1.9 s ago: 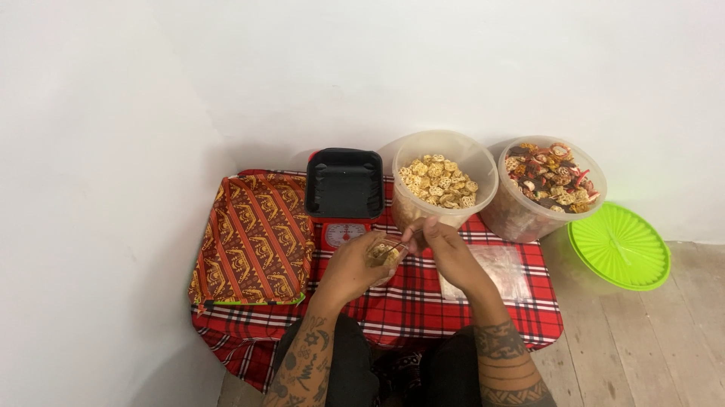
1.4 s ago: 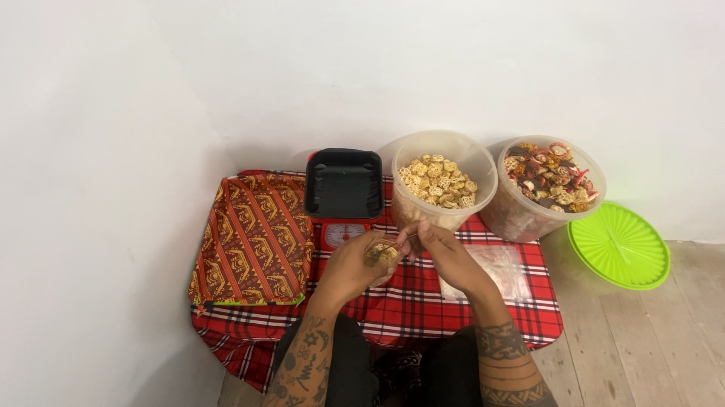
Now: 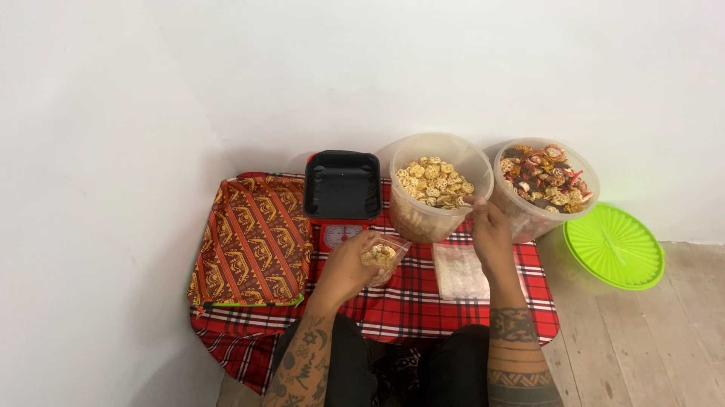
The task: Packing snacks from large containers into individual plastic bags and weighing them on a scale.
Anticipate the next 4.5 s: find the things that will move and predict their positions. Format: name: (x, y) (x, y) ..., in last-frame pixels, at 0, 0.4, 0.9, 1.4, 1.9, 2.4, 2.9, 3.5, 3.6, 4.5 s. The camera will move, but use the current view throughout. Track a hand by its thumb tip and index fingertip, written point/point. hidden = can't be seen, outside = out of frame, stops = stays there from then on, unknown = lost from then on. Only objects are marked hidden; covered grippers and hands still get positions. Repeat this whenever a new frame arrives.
clear plastic bag of pale snacks: (383, 259) (384, 271) (400, 297) (399, 305) (423, 297) (406, 303) (399, 306) (390, 319) (376, 313) (345, 161)
left hand: (377, 274)/(378, 238) (380, 266)/(382, 247) (381, 282)/(381, 263) (388, 303)/(368, 264) (391, 316)/(396, 287) (381, 313)/(386, 294) (363, 315)/(382, 297) (359, 341)/(373, 326) (351, 336)/(362, 320) (347, 195)/(327, 169)
right hand: (482, 200)/(463, 201) (505, 204)/(488, 204) (424, 313)/(413, 284) (380, 338)/(400, 300) (391, 320)/(415, 288) (407, 313)/(405, 286) (429, 308)/(408, 291) (421, 309)/(395, 324) (406, 309)/(390, 298) (355, 189)/(371, 158)

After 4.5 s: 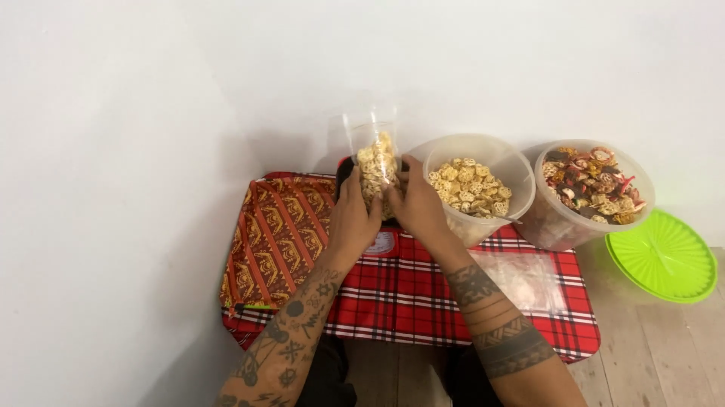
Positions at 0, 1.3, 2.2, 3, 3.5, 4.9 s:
left hand: (377, 196)/(356, 168) (391, 194)/(388, 191) (386, 195)/(388, 192) (385, 196)/(388, 193) (384, 196)/(388, 194) (364, 199)/(351, 200)
right hand: (385, 189)/(403, 157) (446, 182)/(436, 187) (435, 189)/(425, 197) (431, 190)/(421, 200) (427, 192)/(417, 202) (386, 198)/(400, 195)

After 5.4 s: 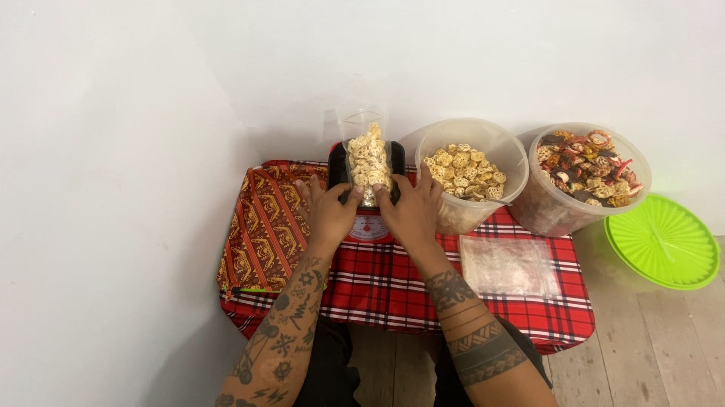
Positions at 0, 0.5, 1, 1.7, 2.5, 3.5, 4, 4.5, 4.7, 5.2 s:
clear plastic bag of pale snacks: (367, 157) (374, 133) (419, 141) (386, 157) (339, 181) (388, 199) (404, 228) (404, 236) (404, 235) (400, 244)
metal spoon: (495, 200) (495, 200) (495, 200) (495, 200) (481, 200) (492, 189) (511, 183) (496, 193) (499, 190) (501, 182)
left hand: (360, 187)/(350, 187) (364, 175)/(350, 167) (381, 182)/(385, 165) (402, 190)/(375, 165) (363, 195)/(340, 172) (400, 212)/(389, 185) (422, 240)/(409, 219) (430, 249)/(416, 226) (430, 247)/(415, 223) (418, 248)/(404, 235)
right hand: (375, 185)/(394, 179) (378, 180)/(398, 160) (438, 165)/(430, 156) (426, 175)/(421, 173) (480, 211)/(481, 199) (504, 179)/(506, 184) (542, 175)/(536, 176) (528, 181)/(524, 182) (534, 178)/(528, 178) (543, 173)/(532, 176)

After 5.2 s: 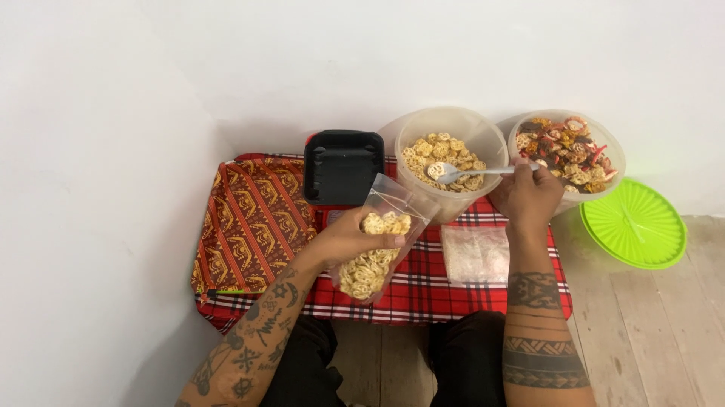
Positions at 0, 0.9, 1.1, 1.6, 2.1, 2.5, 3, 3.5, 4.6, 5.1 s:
clear plastic bag of pale snacks: (379, 242) (389, 247) (388, 246) (389, 246) (388, 246) (386, 248) (385, 249) (385, 250) (393, 246) (394, 246)
metal spoon: (483, 172) (412, 208) (400, 221) (401, 221) (398, 224) hidden hidden hidden (472, 173) (471, 175)
left hand: (400, 243)/(387, 228) (403, 268)/(398, 231) (398, 266)/(397, 232) (399, 253)/(396, 218) (400, 252)/(399, 219) (400, 248)/(398, 218) (400, 250)/(397, 218) (401, 251)/(399, 217) (398, 252)/(400, 224) (399, 255)/(393, 214)
right hand: (524, 161)/(513, 164) (435, 189)/(429, 185) (419, 212)/(410, 207) (418, 215)/(410, 212) (418, 215)/(405, 215) (425, 199)/(400, 217) (425, 218)/(400, 232) (435, 210)/(410, 223) (522, 161)/(486, 165) (506, 164)/(486, 164)

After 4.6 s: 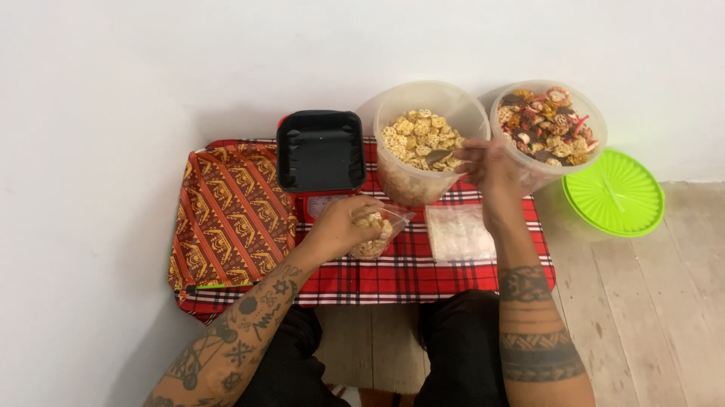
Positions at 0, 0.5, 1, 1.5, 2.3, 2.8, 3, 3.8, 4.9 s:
clear plastic bag of pale snacks: (375, 232) (373, 230) (380, 227) (385, 213) (354, 121) (325, 125) (323, 124) (319, 138) (319, 138)
metal spoon: (453, 153) (454, 155) (456, 157) (464, 168) stops
left hand: (381, 237)/(382, 208) (382, 241)/(374, 198) (383, 257)/(382, 213) (386, 250)/(364, 192) (337, 158)/(305, 131) (336, 153)/(307, 137) (337, 153)/(306, 138) (329, 321)/(322, 290) (198, 347)/(185, 325)
right hand: (502, 138)/(466, 144) (486, 142)/(467, 143) (470, 152)/(455, 157) (517, 173)/(531, 156) (341, 182)/(361, 153) (333, 174)/(350, 141) (334, 174)/(343, 137) (411, 305)/(412, 283) (503, 308)/(514, 293)

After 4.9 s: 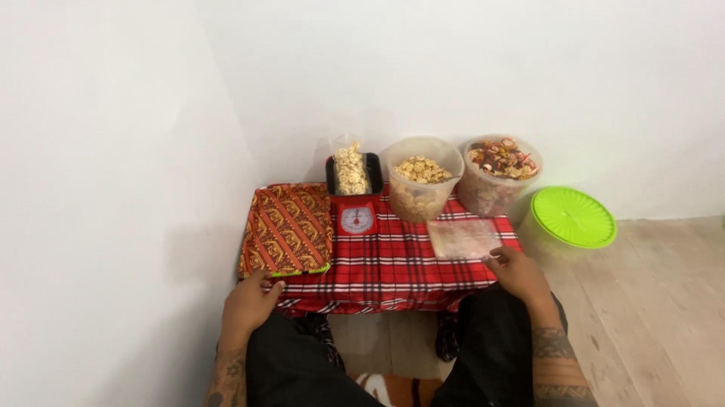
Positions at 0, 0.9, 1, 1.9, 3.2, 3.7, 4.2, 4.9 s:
clear plastic bag of pale snacks: (350, 166) (350, 166) (350, 166) (352, 156) (359, 208) (365, 203) (368, 201) (391, 214)
metal spoon: (449, 179) (449, 179) (449, 179) (449, 179) (433, 172) (430, 176) (429, 174) (435, 172)
left hand: (280, 287)/(267, 279) (324, 209)/(317, 200) (338, 176)/(328, 167) (355, 166)/(339, 159) (375, 207)/(358, 199) (376, 195)/(366, 189) (381, 192)/(371, 188) (414, 206)/(393, 197)
right hand: (488, 262)/(496, 256) (481, 247)/(483, 250) (453, 237)/(452, 241) (359, 161)/(370, 146) (442, 171)/(441, 167) (434, 172)/(435, 173) (433, 172)/(432, 170) (464, 161)/(459, 162)

